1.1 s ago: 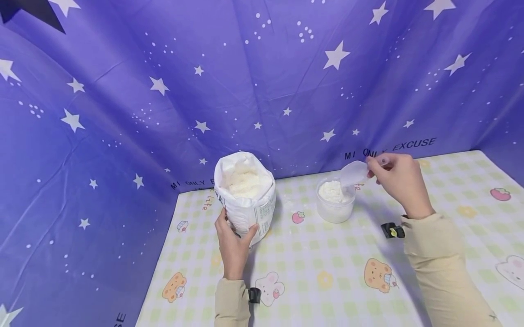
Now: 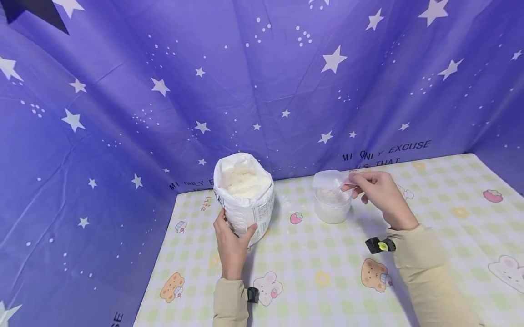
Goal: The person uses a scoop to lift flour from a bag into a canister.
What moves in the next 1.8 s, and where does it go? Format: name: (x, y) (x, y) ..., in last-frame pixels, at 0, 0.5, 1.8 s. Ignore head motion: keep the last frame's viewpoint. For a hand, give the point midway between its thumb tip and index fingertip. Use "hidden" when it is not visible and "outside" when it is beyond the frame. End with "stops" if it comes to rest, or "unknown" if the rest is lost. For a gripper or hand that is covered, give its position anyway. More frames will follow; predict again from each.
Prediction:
translucent plastic scoop: (331, 182) (314, 192) (292, 220)
left hand: (245, 218) (244, 220) (258, 236)
right hand: (354, 179) (339, 188) (312, 220)

